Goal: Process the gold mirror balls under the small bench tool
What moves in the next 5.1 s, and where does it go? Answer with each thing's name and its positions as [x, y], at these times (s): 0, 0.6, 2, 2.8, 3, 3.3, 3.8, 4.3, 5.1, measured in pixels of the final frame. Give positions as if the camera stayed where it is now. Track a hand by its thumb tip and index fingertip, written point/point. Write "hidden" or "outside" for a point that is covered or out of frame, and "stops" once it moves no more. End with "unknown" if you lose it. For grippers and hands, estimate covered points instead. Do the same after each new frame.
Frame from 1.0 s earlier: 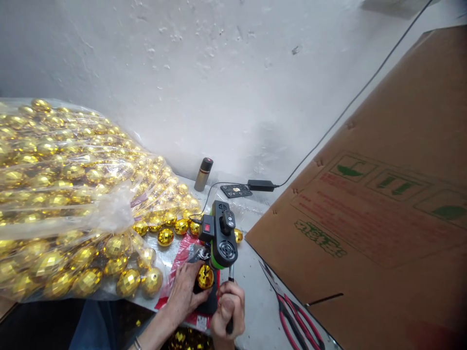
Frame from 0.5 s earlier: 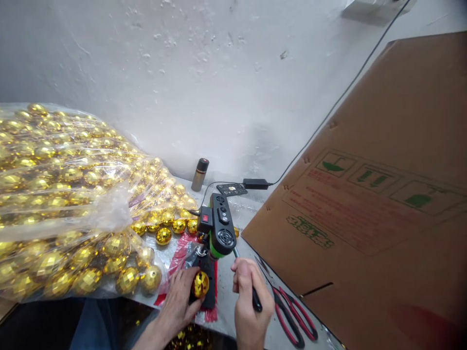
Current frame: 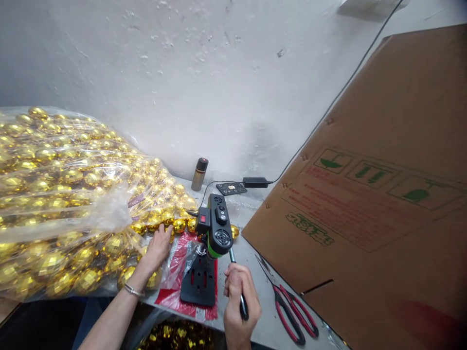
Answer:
gold mirror ball: [165, 234] [194, 265] [203, 270] [203, 270] [202, 271] [202, 271] [199, 285] hidden hidden
gold mirror ball: [179, 225] [179, 225] [179, 225] [179, 225] [179, 225] [179, 225] [179, 225] [180, 224] [196, 265]
black-handled drill press lever: [242, 302] [250, 295] [238, 313] [238, 312] [239, 313] [230, 310] [253, 292] [244, 304] [253, 288]
left hand: [167, 240]/[171, 226] [197, 269]/[194, 253] [203, 282]/[202, 266] [202, 283]/[203, 264] [203, 283]/[203, 264] [205, 284]/[204, 264] [200, 305]/[200, 271] [184, 226]/[179, 219] [198, 267]/[193, 251]
right hand: [234, 274]/[223, 286] [240, 262]/[228, 278] [231, 286]/[219, 295] [230, 286]/[220, 296] [231, 287]/[220, 298] [227, 289]/[214, 298] [241, 263]/[229, 276] [235, 273]/[223, 285] [242, 255]/[231, 276]

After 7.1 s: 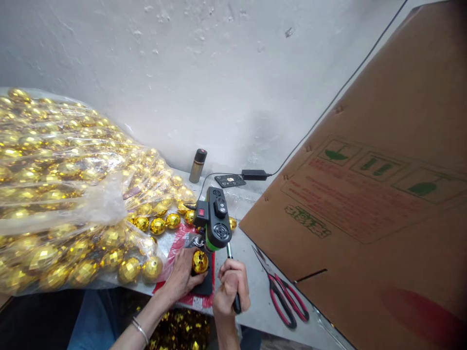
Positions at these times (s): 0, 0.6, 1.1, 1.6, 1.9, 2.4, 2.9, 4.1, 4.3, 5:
gold mirror ball: [199, 262] [200, 262] [200, 261] [194, 286] hidden hidden hidden hidden hidden hidden
gold mirror ball: [172, 222] [172, 222] [172, 222] [172, 222] [173, 221] [185, 223] [188, 256] [200, 262] stops
black-handled drill press lever: [236, 298] [236, 299] [219, 292] [250, 288] [245, 293] [243, 293] [249, 285] [250, 285] [248, 287] [236, 300]
left hand: [200, 272]/[199, 252] [200, 272]/[200, 251] [201, 273]/[200, 252] [197, 282]/[191, 247] [179, 221]/[176, 214] [188, 229]/[187, 217] [190, 251]/[187, 244] [199, 270]/[199, 251] stops
right hand: [229, 274]/[218, 284] [230, 273]/[218, 281] [219, 281]/[209, 284] [240, 254]/[228, 269] [236, 262]/[223, 272] [236, 261]/[223, 274] [242, 252]/[227, 268] [240, 253]/[229, 270] [239, 256]/[226, 269] [231, 274]/[219, 284]

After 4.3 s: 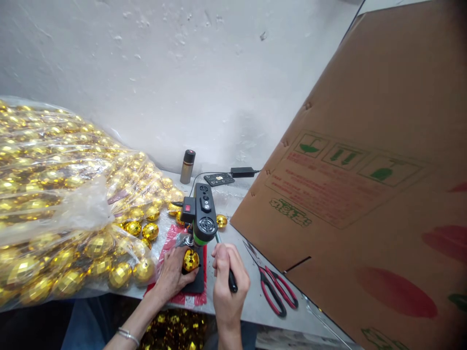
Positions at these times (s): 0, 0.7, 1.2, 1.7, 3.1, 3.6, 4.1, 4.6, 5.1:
gold mirror ball: [190, 261] [190, 259] [190, 259] [189, 259] [185, 270] [187, 291] hidden hidden hidden
gold mirror ball: [150, 231] [150, 231] [150, 231] [150, 231] [150, 231] [163, 228] [181, 256] [186, 256] [191, 261]
black-handled drill press lever: [231, 278] [223, 293] [223, 294] [223, 293] [233, 276] [229, 282] stops
left hand: [192, 268]/[191, 251] [192, 271]/[192, 252] [192, 272]/[192, 252] [192, 272]/[193, 253] [179, 260]/[176, 239] [168, 232]/[164, 220] [185, 256]/[180, 244] [189, 262]/[184, 246] [193, 268]/[190, 250]
right hand: [222, 249]/[211, 263] [218, 268]/[207, 279] [217, 270]/[206, 278] [217, 268]/[207, 281] [224, 244]/[214, 266] [221, 252]/[211, 270] [221, 253]/[210, 268] stops

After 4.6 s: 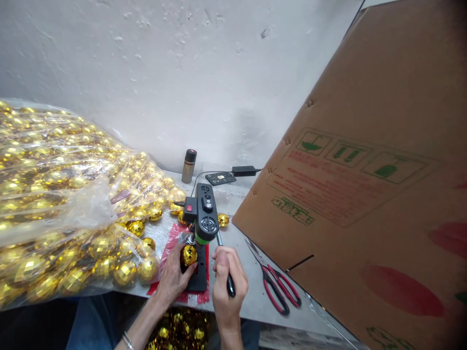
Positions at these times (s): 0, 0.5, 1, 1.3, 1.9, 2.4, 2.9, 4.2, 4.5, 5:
gold mirror ball: [148, 245] [148, 245] [148, 245] [148, 245] [148, 245] [148, 245] [148, 245] hidden [180, 260] [187, 262]
black-handled drill press lever: [230, 283] [230, 284] [227, 292] [227, 296] [226, 295] [222, 296] [217, 292] [238, 273] stops
left hand: [191, 261]/[186, 245] [196, 267]/[193, 249] stops
right hand: [222, 254]/[212, 267] [223, 254]/[211, 267] [221, 266]/[209, 278] [221, 269]/[208, 279] [221, 270]/[208, 279] [219, 273]/[207, 284] [217, 273]/[206, 282] [228, 242]/[219, 265] stops

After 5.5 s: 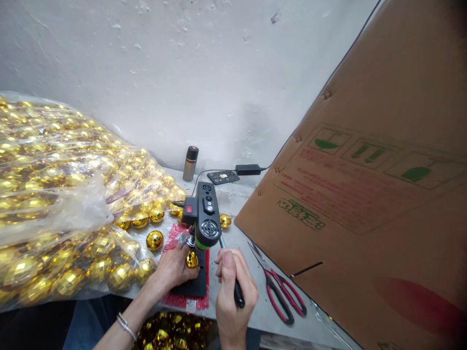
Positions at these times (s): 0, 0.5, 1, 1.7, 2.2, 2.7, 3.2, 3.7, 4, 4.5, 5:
gold mirror ball: [191, 259] [194, 264] [194, 264] [194, 263] [195, 263] [194, 262] [196, 282] hidden hidden hidden hidden
gold mirror ball: [155, 240] [155, 240] [155, 240] [155, 240] [155, 240] [155, 240] [155, 240] [168, 236] [176, 245] [189, 259] [190, 265]
black-handled drill press lever: [237, 292] [232, 301] [227, 306] [226, 307] [227, 306] [209, 295] [233, 294] [233, 295] [240, 283] [237, 289] [238, 291]
left hand: [196, 267]/[192, 254] [197, 270]/[194, 257] [198, 271]/[194, 258] [196, 271]/[195, 255] [196, 271]/[196, 254] [196, 269]/[195, 253] [187, 284]/[184, 257] [174, 240]/[173, 228] [177, 238]/[178, 234] [193, 267]/[189, 249] [191, 272]/[191, 253]
right hand: [227, 256]/[215, 275] [225, 267]/[211, 282] [221, 278]/[208, 287] [221, 278]/[209, 289] [222, 277]/[210, 291] [212, 282]/[200, 286] [225, 257]/[212, 271] [227, 259]/[213, 277] [231, 246]/[219, 273] [228, 254]/[215, 273] [228, 255]/[213, 270]

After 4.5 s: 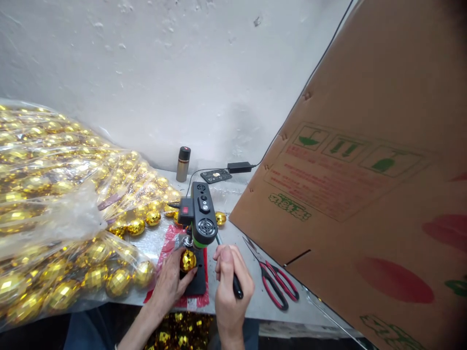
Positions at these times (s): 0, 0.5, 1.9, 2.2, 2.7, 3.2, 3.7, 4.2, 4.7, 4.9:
gold mirror ball: [188, 260] [188, 265] [191, 259] [191, 259] [191, 259] [188, 262] [187, 267] [200, 300] stops
gold mirror ball: [153, 217] [153, 217] [153, 217] [153, 217] [153, 217] [153, 217] [153, 217] [160, 223] [168, 239] [170, 252]
black-handled drill press lever: [236, 283] [236, 285] [226, 302] [226, 302] [226, 302] [218, 299] [238, 280] [230, 288] stops
left hand: [191, 267]/[187, 249] [190, 272]/[189, 253] [194, 272]/[193, 257] [194, 272]/[193, 257] [193, 272]/[193, 256] [194, 271]/[194, 253] [193, 274]/[192, 254] [171, 225]/[167, 218] [174, 232]/[173, 229] [173, 244]/[171, 239]
right hand: [225, 250]/[214, 270] [225, 252]/[212, 268] [220, 275]/[208, 288] [220, 275]/[208, 287] [219, 275]/[206, 284] [215, 277]/[203, 286] [223, 255]/[212, 268] [221, 258]/[209, 272] stops

